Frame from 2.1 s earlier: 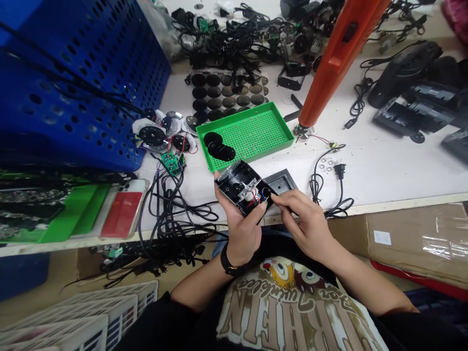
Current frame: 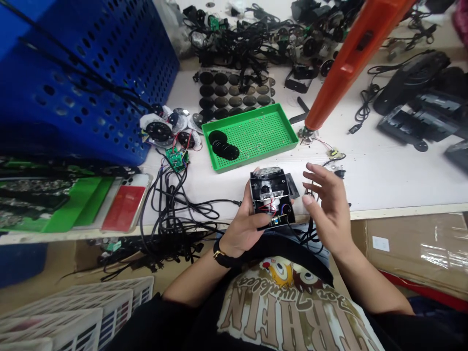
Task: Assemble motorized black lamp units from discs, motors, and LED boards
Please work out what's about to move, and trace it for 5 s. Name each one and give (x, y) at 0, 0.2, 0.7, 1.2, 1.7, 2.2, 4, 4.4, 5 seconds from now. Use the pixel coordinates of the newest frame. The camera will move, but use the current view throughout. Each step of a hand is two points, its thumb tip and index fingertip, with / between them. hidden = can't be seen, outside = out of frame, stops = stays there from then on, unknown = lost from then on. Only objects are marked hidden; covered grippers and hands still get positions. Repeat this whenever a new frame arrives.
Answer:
black lamp housing with motor and power cord: (271, 197) (270, 196) (270, 199) (268, 194) (264, 191) (272, 194) (287, 164) (280, 175) (257, 196)
left hand: (271, 216)/(262, 170) (248, 188)/(263, 174) (250, 184)/(267, 173) (262, 196)/(258, 172) (266, 187)/(256, 167) (276, 189)/(263, 162) (289, 165)/(273, 141) (274, 185)/(266, 148) (253, 211)/(237, 166)
right hand: (304, 198)/(311, 167) (275, 220)/(259, 209) (277, 215)/(266, 208) (270, 202)/(268, 205) (333, 193)/(354, 173) (364, 183)/(374, 174) unknown

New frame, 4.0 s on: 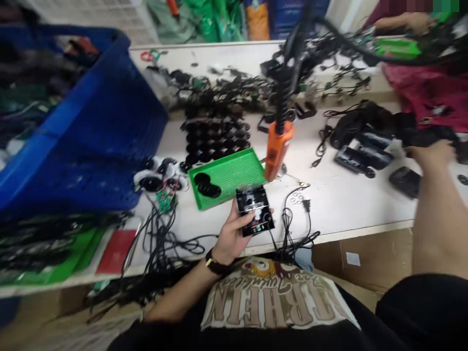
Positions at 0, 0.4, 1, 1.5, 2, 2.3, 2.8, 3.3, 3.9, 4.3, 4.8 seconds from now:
black lamp housing with motor and power cord: (254, 210) (250, 219) (232, 239) (233, 236) (225, 237) (223, 242) (223, 243) (222, 242) (227, 244) (226, 233) (230, 249)
black vented housing cover: hidden hidden (277, 219) (286, 222) (243, 242) (245, 240) (243, 243) (240, 241) (232, 243) (229, 235) (232, 251)
left hand: (253, 215)/(245, 189) (244, 230)/(240, 194) (226, 255)/(216, 212) (228, 250)/(219, 211) (236, 252)/(216, 216) (232, 265)/(218, 215) (231, 266)/(216, 216) (229, 268)/(217, 218) (236, 249)/(221, 223) (219, 227)/(231, 219) (230, 259)/(235, 227)

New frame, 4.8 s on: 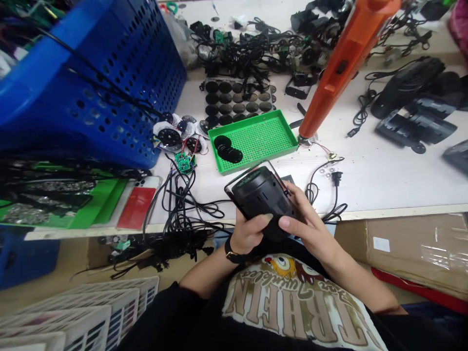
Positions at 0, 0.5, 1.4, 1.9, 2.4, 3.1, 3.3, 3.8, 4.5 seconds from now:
black lamp housing with motor and power cord: (263, 202) (269, 203) (271, 194) (269, 192) (297, 191) (305, 201) (296, 180) (322, 176) (293, 194)
black vented housing cover: (265, 204) (272, 206) (275, 196) (271, 194) (299, 193) (307, 203) (297, 182) (324, 177) (295, 195)
left hand: (265, 210)/(265, 182) (289, 232)/(272, 183) (268, 196)/(263, 172) (281, 197)/(268, 173) (292, 209)/(267, 175) (281, 198)/(278, 181) (273, 161)/(290, 158) (293, 150)/(318, 146) (271, 171)/(287, 163)
right hand: (279, 218)/(280, 183) (292, 224)/(281, 187) (294, 189)/(273, 194) (281, 196)/(276, 187) (308, 188)/(299, 164) (303, 181)/(295, 184) (350, 188)/(335, 169) (352, 221)/(354, 212) (354, 129)/(352, 112)

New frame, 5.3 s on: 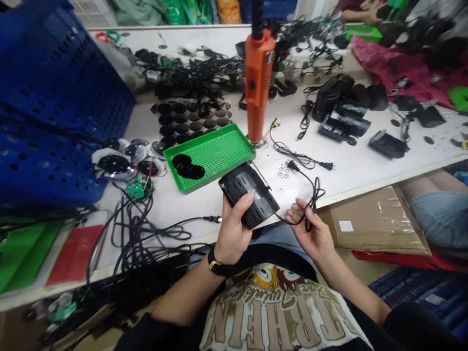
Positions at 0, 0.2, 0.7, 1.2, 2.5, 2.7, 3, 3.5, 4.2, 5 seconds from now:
black lamp housing with motor and power cord: (249, 195) (278, 201) (369, 158) (370, 163) stops
black vented housing cover: (250, 196) (279, 202) (369, 159) (371, 163) stops
black housing half with clear lens: (388, 144) (388, 144) (388, 144) (388, 144) (255, 206) (241, 206) (240, 206) (246, 204) (261, 208) (261, 209)
motor and LED module with power cord: (260, 142) (260, 142) (260, 142) (260, 142) (260, 142) (265, 141) (271, 139) (292, 141) (248, 211) (231, 212)
left hand: (253, 193)/(244, 179) (288, 199)/(264, 182) (319, 204)/(303, 186) (292, 199)/(290, 195) (226, 198)/(229, 184) (204, 201)/(218, 188) (202, 204)/(218, 191) (203, 198)/(222, 187) (218, 207)/(233, 189) (213, 201)/(241, 190)
right hand: (305, 208)/(295, 203) (300, 217)/(300, 191) (362, 170)/(378, 155) (395, 154)/(392, 162) (265, 189)/(260, 188) (276, 146)/(272, 146) (265, 141)/(264, 141) (306, 143)/(305, 142) (256, 198)/(249, 208) (246, 206)/(250, 208)

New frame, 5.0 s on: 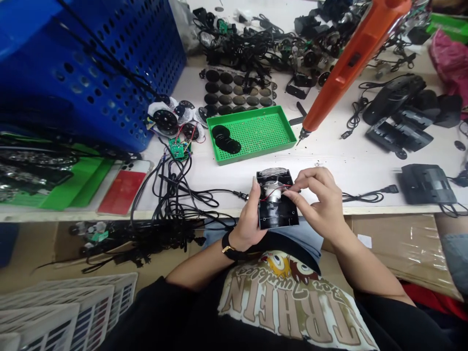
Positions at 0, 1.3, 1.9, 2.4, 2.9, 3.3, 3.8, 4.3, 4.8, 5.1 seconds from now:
black housing half with clear lens: (277, 199) (268, 197) (268, 198) (267, 197) (266, 198) (261, 199) (254, 198) (263, 198) (277, 196) (278, 196)
left hand: (255, 176)/(281, 174) (261, 170)/(280, 175) (263, 168)/(279, 175) (274, 171)/(278, 176) (281, 177)/(284, 172) (280, 186)/(275, 168) (281, 198)/(263, 165) (288, 196)/(263, 164) (292, 199)/(266, 166) (285, 201)/(266, 166)
right hand: (288, 190)/(291, 192) (288, 182)/(290, 188) (287, 181)/(290, 187) (284, 183)/(290, 188) (297, 174)/(292, 169) (307, 199)/(308, 198) (284, 191)/(279, 177) (280, 195)/(280, 179) stops

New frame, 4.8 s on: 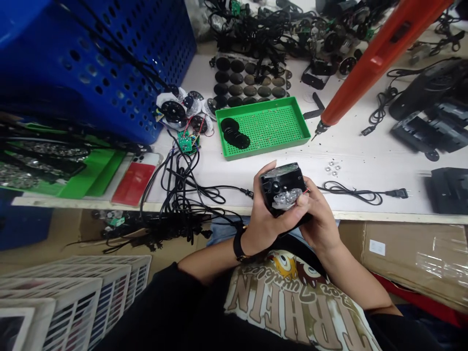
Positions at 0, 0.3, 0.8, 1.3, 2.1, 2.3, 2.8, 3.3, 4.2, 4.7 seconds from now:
black housing half with clear lens: (284, 193) (284, 193) (286, 194) (286, 196) (281, 195) (284, 195) (282, 194) (270, 188) (265, 179) (265, 183)
motor and LED module with power cord: (286, 199) (285, 198) (286, 197) (287, 198) (283, 200) (285, 199) (283, 198) (268, 189) (264, 183) (264, 188)
left hand: (303, 204)/(276, 164) (296, 207)/(276, 164) (261, 183)/(276, 161) unknown
right hand: (294, 196)/(290, 181) (290, 195)/(290, 181) (293, 192)/(289, 178) (294, 192)/(290, 179) (289, 193)/(291, 181) (308, 188)/(294, 179) (301, 194)/(294, 174) (300, 202)/(309, 177) (304, 209)/(288, 211) (288, 205)/(275, 208)

